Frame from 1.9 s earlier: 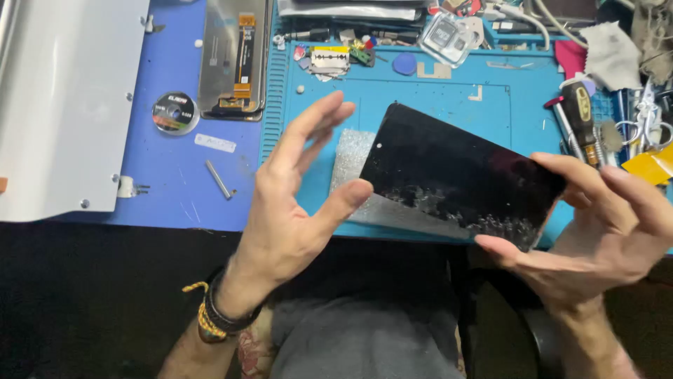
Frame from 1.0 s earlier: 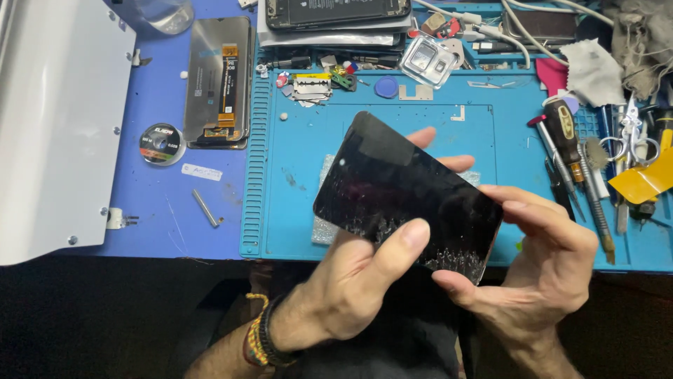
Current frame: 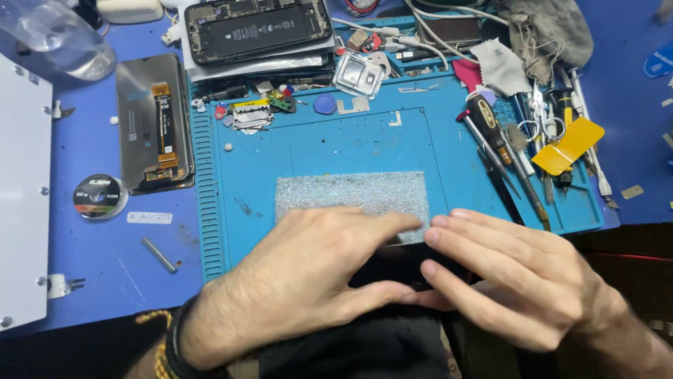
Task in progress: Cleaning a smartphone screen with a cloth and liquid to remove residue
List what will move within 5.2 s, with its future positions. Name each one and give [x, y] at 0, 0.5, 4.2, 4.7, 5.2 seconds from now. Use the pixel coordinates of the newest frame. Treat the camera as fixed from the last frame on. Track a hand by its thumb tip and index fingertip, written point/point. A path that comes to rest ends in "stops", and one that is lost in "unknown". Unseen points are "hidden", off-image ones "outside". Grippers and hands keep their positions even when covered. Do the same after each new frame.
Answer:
black smartphone screen: [384, 263] [349, 232] [373, 214] stops
gray cleaning cloth: [547, 34] [547, 34] [354, 298] [202, 304] [73, 319]
clear spray bottle: [58, 40] [58, 40] [58, 40] [58, 40] [9, 3]
left hand: [416, 295]/[420, 228] [326, 215]/[328, 204] outside outside/[85, 369] outside
right hand: [425, 293]/[429, 267] [385, 263]/[396, 209] [395, 348]/[387, 314] [92, 248]/[17, 201] outside

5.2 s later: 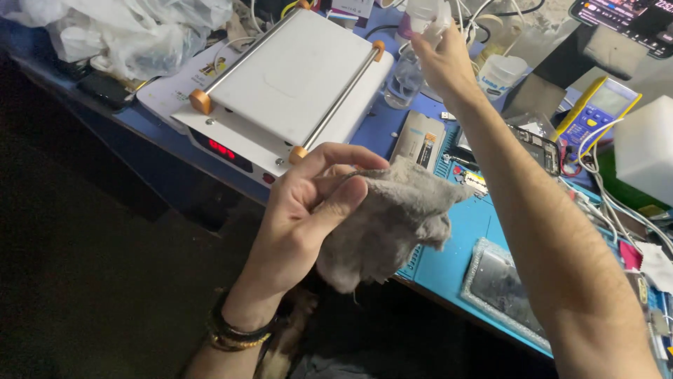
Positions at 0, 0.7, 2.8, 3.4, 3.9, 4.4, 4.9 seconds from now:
gray cleaning cloth: [387, 223] [361, 235] [330, 244] [381, 260] [530, 377] outside outside
clear spray bottle: [410, 61] [469, 327] [423, 65] [407, 85] [407, 85] hidden hidden
left hand: [365, 182]/[380, 168] [361, 200]/[380, 147] [320, 191]/[345, 175] [369, 216]/[384, 210] outside/[519, 376] outside [565, 330]/[546, 349]
right hand: [414, 34]/[419, 22] [513, 346]/[454, 324] [456, 16]/[444, 10] [488, 86]/[467, 59] outside outside outside

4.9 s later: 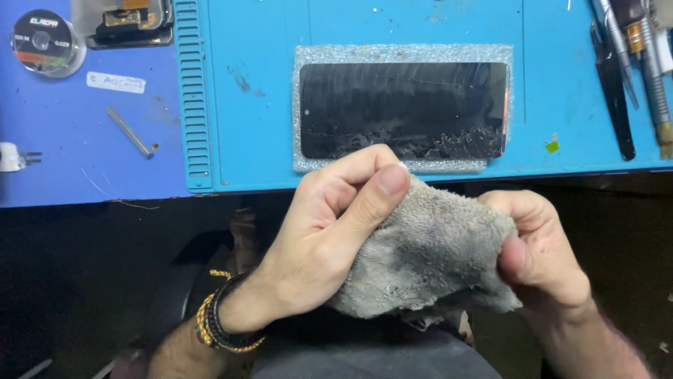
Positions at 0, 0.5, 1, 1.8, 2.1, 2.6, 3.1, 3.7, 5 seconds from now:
black smartphone screen: [404, 111] [404, 111] [399, 120] [406, 129] [408, 129] [408, 125] [396, 122] stops
gray cleaning cloth: [431, 253] [539, 258] [643, 191] [509, 112] [498, 118] [474, 104] [434, 121] [447, 106] [412, 100]
left hand: [400, 176]/[388, 217] [482, 248]/[465, 259] [407, 172]/[360, 48] [400, 173]/[357, 42] [404, 179]/[361, 39] [404, 170]/[353, 26] [360, 178]/[286, 22] [363, 173]/[272, 17] [361, 181]/[263, 12]
right hand: [510, 254]/[485, 252] [590, 275]/[547, 258] [614, 229]/[606, 145] [527, 172]/[494, 121] [510, 169]/[490, 133] [505, 151]/[450, 99] [476, 162]/[424, 131] [467, 178]/[431, 123] [415, 211]/[400, 121]

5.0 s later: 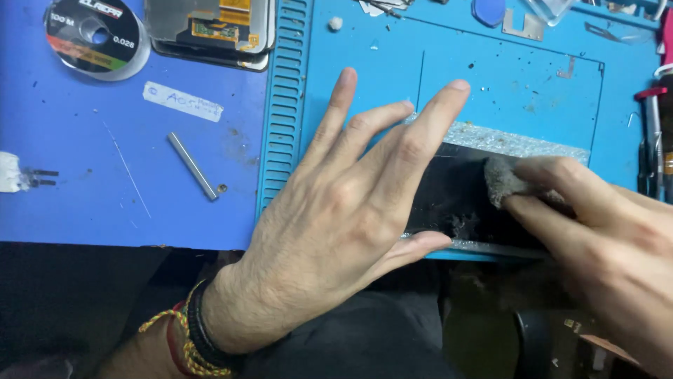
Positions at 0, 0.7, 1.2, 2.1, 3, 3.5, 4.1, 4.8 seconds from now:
gray cleaning cloth: [515, 183] [499, 180] [496, 184] [481, 181] [475, 168] [467, 179] [558, 198] [464, 187]
left hand: [446, 250]/[456, 96] [445, 252]/[455, 101] [446, 250]/[453, 105] [454, 258]/[448, 85] [453, 255]/[448, 78] [454, 256]/[449, 74] [441, 248]/[450, 104] [449, 260]/[437, 84]
right hand: [503, 293]/[497, 199] [536, 240]/[483, 176] [534, 235]/[492, 196] [510, 218]/[474, 194] [492, 217]/[459, 177] [502, 216]/[458, 183] [455, 202]/[421, 183] [479, 187]/[456, 198]

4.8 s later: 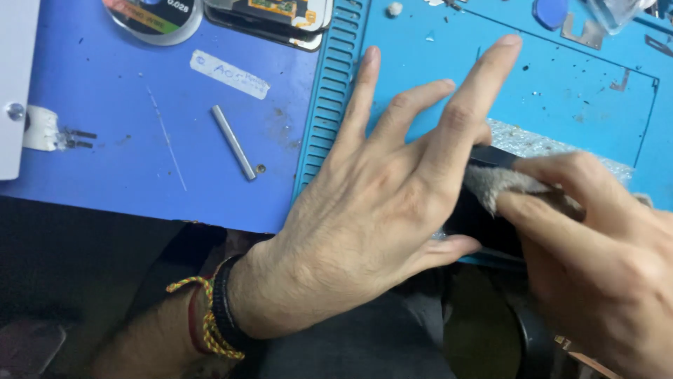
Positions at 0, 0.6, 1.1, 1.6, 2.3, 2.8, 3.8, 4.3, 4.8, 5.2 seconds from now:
black smartphone screen: [531, 211] [521, 212] [526, 214] [529, 213] [532, 210] [532, 212] [548, 217] [545, 217] [555, 220] [554, 222]
gray cleaning cloth: [507, 187] [521, 176] [524, 168] [518, 182] [518, 183] [518, 166] [515, 187] [512, 183] [508, 191] [523, 214]
left hand: [475, 261]/[506, 73] [477, 251]/[509, 69] [479, 247]/[514, 72] [477, 255]/[519, 79] [481, 249]/[519, 71] [478, 258]/[519, 76] [478, 258]/[518, 77] [474, 262]/[513, 81] [470, 259]/[514, 73] [469, 257]/[512, 79]
right hand: [524, 189]/[497, 198] [513, 187]/[497, 192] [515, 175]/[498, 181] [514, 194]/[503, 192] [512, 191]/[502, 197] [511, 177]/[498, 178] [535, 192]/[512, 197] [534, 189]/[507, 200] [538, 248]/[504, 204] [553, 254]/[512, 232]

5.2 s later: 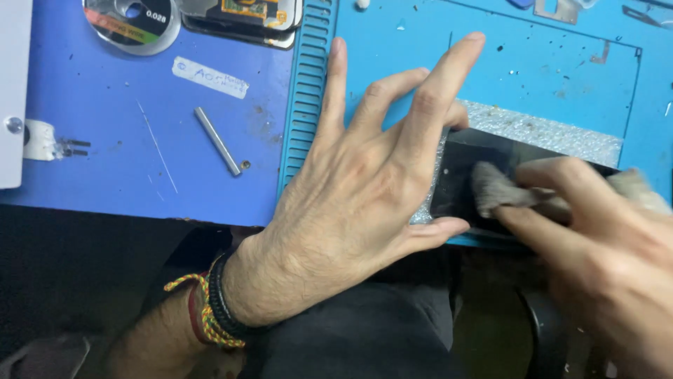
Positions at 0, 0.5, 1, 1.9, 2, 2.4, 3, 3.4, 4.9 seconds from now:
black smartphone screen: [531, 195] [533, 192] [533, 194] [535, 195] [535, 198] [538, 196] [528, 193] [520, 194] [560, 204]
gray cleaning cloth: [507, 193] [503, 197] [491, 193] [487, 201] [486, 180] [484, 193] [483, 205] [481, 206] [498, 217]
left hand: [458, 240]/[469, 55] [462, 237]/[473, 47] [460, 232]/[475, 68] [442, 223]/[482, 69] [449, 229]/[475, 72] [449, 229]/[485, 73] [447, 230]/[482, 79] [440, 223]/[476, 78] [446, 234]/[503, 86]
right hand: [540, 230]/[497, 211] [528, 217]/[508, 208] [533, 224]/[490, 208] [537, 231]/[480, 212] [531, 233]/[481, 198] [525, 223]/[474, 204] [503, 209]/[474, 210] [503, 221]/[476, 220] [538, 262]/[494, 233]

